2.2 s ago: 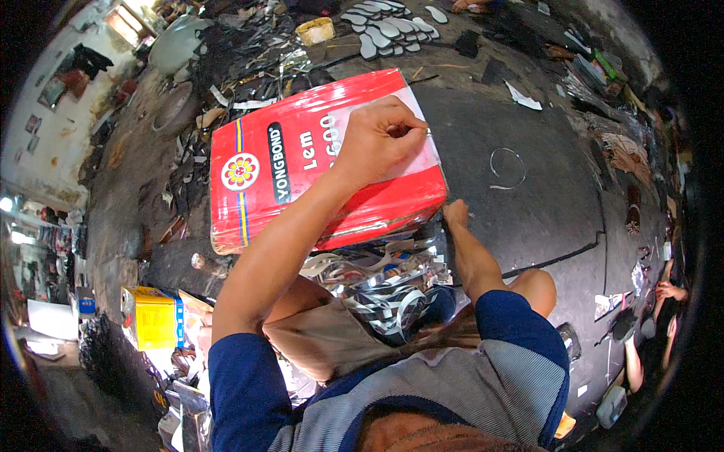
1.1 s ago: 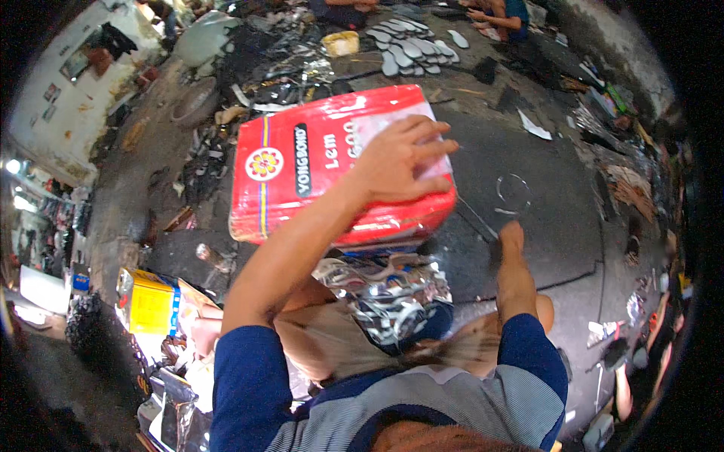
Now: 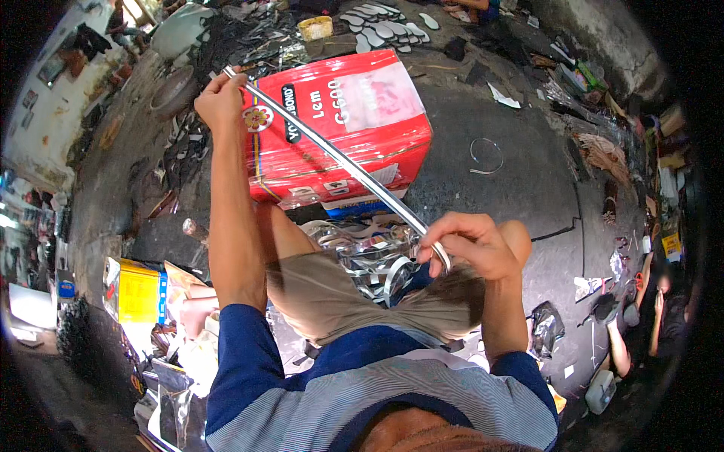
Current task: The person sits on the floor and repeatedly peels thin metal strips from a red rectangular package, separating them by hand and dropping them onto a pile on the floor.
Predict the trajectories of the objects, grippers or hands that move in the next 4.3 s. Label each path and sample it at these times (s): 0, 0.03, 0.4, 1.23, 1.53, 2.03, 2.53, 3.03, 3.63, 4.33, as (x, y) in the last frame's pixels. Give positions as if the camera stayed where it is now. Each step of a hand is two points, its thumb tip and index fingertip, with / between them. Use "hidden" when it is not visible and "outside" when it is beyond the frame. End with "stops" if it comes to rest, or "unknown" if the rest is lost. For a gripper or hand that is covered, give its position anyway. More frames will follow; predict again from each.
silver strip with white backing: (339, 157) (345, 162) (419, 249) (426, 249) (429, 249) (375, 151) (393, 151) (380, 156) (501, 203) (446, 156)
left hand: (242, 77)/(240, 68) (250, 79)/(248, 69) (380, 136)/(392, 127) (394, 148)/(415, 150) (391, 150)/(415, 153) (322, 98)/(348, 105) (303, 129)/(305, 122) (298, 137)/(299, 132) (388, 234)/(383, 230) (406, 223)/(403, 211)
right hand: (441, 245)/(423, 235) (449, 244)/(428, 233) (419, 171)/(415, 189) (415, 168)/(415, 193) (416, 171)/(422, 197) (414, 204)/(418, 210) (469, 175)/(472, 158) (467, 176)/(465, 167) (519, 141)/(538, 161) (413, 236)/(407, 205)

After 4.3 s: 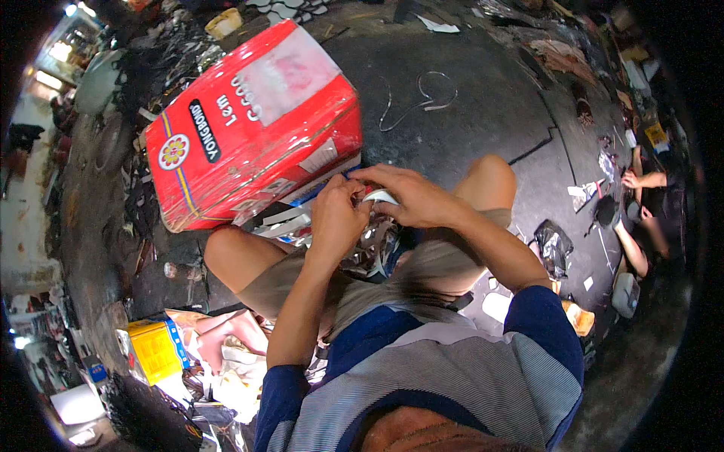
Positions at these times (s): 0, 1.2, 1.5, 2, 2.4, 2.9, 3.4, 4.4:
silver strip with white backing: (380, 197) (142, 158) (191, 141) (199, 143) (194, 145) (197, 145) (202, 139) (216, 129)
left hand: (367, 200)/(360, 188) (137, 215)/(144, 222) (163, 141)/(142, 125) (306, 81)/(298, 72) (307, 84)/(303, 80) (306, 81)/(301, 78) (302, 79)/(299, 78) (323, 60)/(321, 60)
right hand: (377, 214)/(360, 183) (316, 76)/(314, 83) (297, 79)/(299, 67) (316, 69)/(312, 62) (321, 76)/(318, 69) (320, 71)/(320, 64) (321, 70)/(321, 52) (341, 37)/(346, 61)

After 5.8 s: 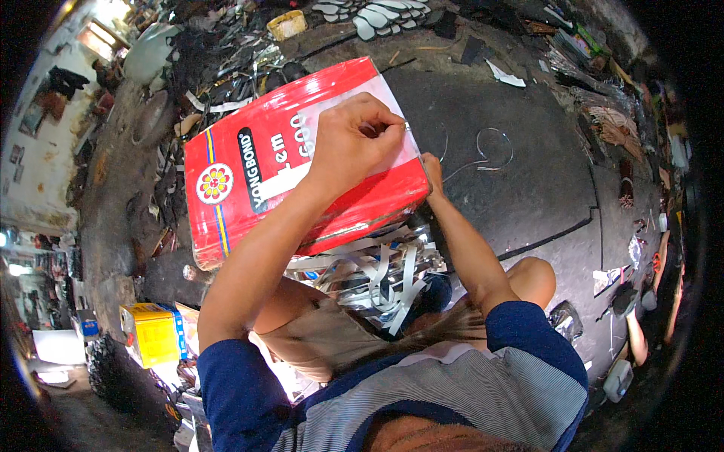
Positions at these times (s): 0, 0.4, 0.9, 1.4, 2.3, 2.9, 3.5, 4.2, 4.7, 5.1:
silver strip with white backing: (296, 176) (415, 154) (419, 167) (413, 169) (457, 208) stops
silver strip with white backing: hidden hidden hidden hidden hidden outside (207, 309) (219, 227) (219, 228) (221, 219)
left hand: (396, 127)/(398, 124) (400, 131)/(402, 128) (399, 137)/(404, 131) (405, 160)/(415, 135) (421, 273)/(432, 253) (340, 320)/(351, 315) (193, 251)/(191, 252) (375, 132)/(369, 121) (380, 141)/(374, 129) (376, 131)/(373, 126)
right hand: (414, 160)/(415, 164) (423, 181)/(426, 180) (434, 189)/(441, 186) (473, 189)/(478, 191) (394, 251)/(402, 245) (513, 159)/(504, 150) (381, 117)/(376, 106) (387, 129)/(389, 115) (402, 137)/(395, 124) (400, 126)/(399, 117)

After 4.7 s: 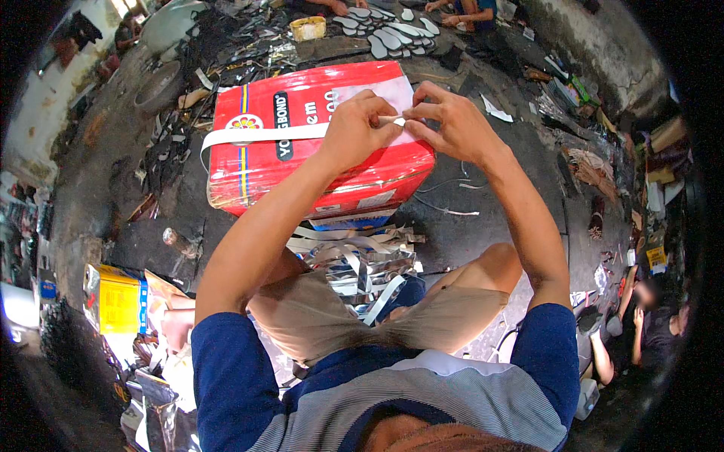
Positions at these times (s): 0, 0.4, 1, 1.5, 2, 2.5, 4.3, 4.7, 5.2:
silver strip with white backing: (283, 133) (282, 133) (284, 132) (289, 134) (285, 141) (286, 154) (447, 198) stops
left hand: (396, 128)/(393, 118) (395, 120)/(392, 116) (398, 117)/(397, 114) (416, 114)/(413, 114) (412, 116)/(410, 114) (414, 116)/(415, 113) (448, 143)/(460, 121) (395, 258)/(404, 236) (333, 250)/(355, 226)
right hand: (416, 126)/(412, 116) (415, 119)/(415, 113) (416, 102)/(420, 110) (430, 106)/(425, 122) (416, 89)/(416, 99) (404, 150)/(402, 156) (424, 245)/(430, 240) (380, 254)/(379, 250) (399, 251)/(403, 242)

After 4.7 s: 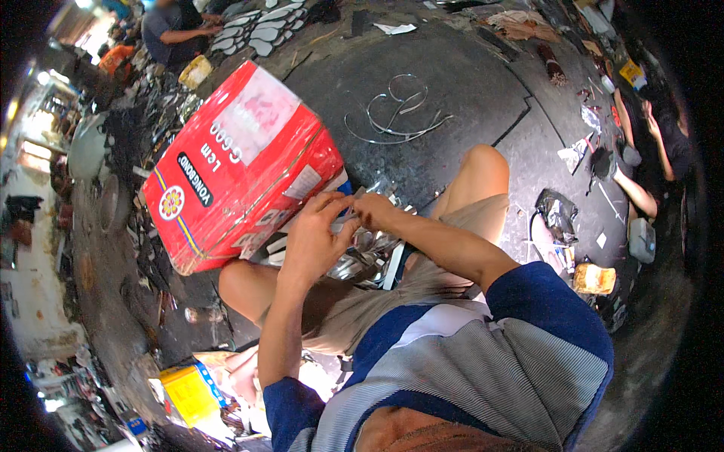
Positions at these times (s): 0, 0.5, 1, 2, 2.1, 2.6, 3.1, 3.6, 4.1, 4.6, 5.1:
silver strip with white backing: hidden hidden (323, 258) (189, 200) (202, 186) (199, 184) (198, 188) (198, 184) (205, 185) (205, 181) (209, 179)
left hand: (356, 221)/(353, 196) (301, 246)/(305, 215) (306, 257)/(296, 234) (149, 253)/(142, 251) (155, 202)/(141, 193) (275, 108)/(269, 102) (278, 112)/(273, 109) (276, 109)/(272, 108) (275, 109)/(272, 107) (287, 93)/(284, 93) (291, 84)/(289, 87)
right hand: (366, 219)/(363, 216) (377, 207)/(376, 196) (343, 251)/(349, 245) (275, 107)/(270, 101) (278, 108)/(267, 97) (284, 101)/(281, 90) (291, 106)/(287, 101) (285, 102)/(288, 93) (287, 97)/(289, 81) (286, 77)/(305, 88) (289, 49)/(301, 74)

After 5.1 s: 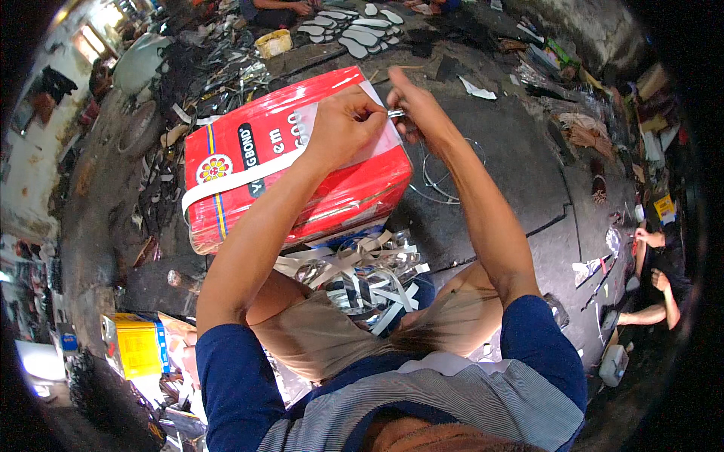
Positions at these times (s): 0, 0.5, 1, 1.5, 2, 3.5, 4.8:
silver strip with white backing: (260, 172) (254, 175) (288, 162) (390, 159) (395, 158) (435, 180) (435, 180)
left hand: (382, 114)/(378, 115) (378, 116)/(376, 115) (376, 118)/(376, 117) (372, 124)/(377, 120) (373, 131)/(379, 123) (398, 253)/(400, 228) (153, 205)/(146, 205)
right hand: (393, 76)/(392, 105) (384, 115)/(383, 122) (392, 180)/(390, 184) (397, 199)/(398, 200) (408, 198)/(412, 198) (376, 249)/(376, 240) (360, 121)/(354, 112)

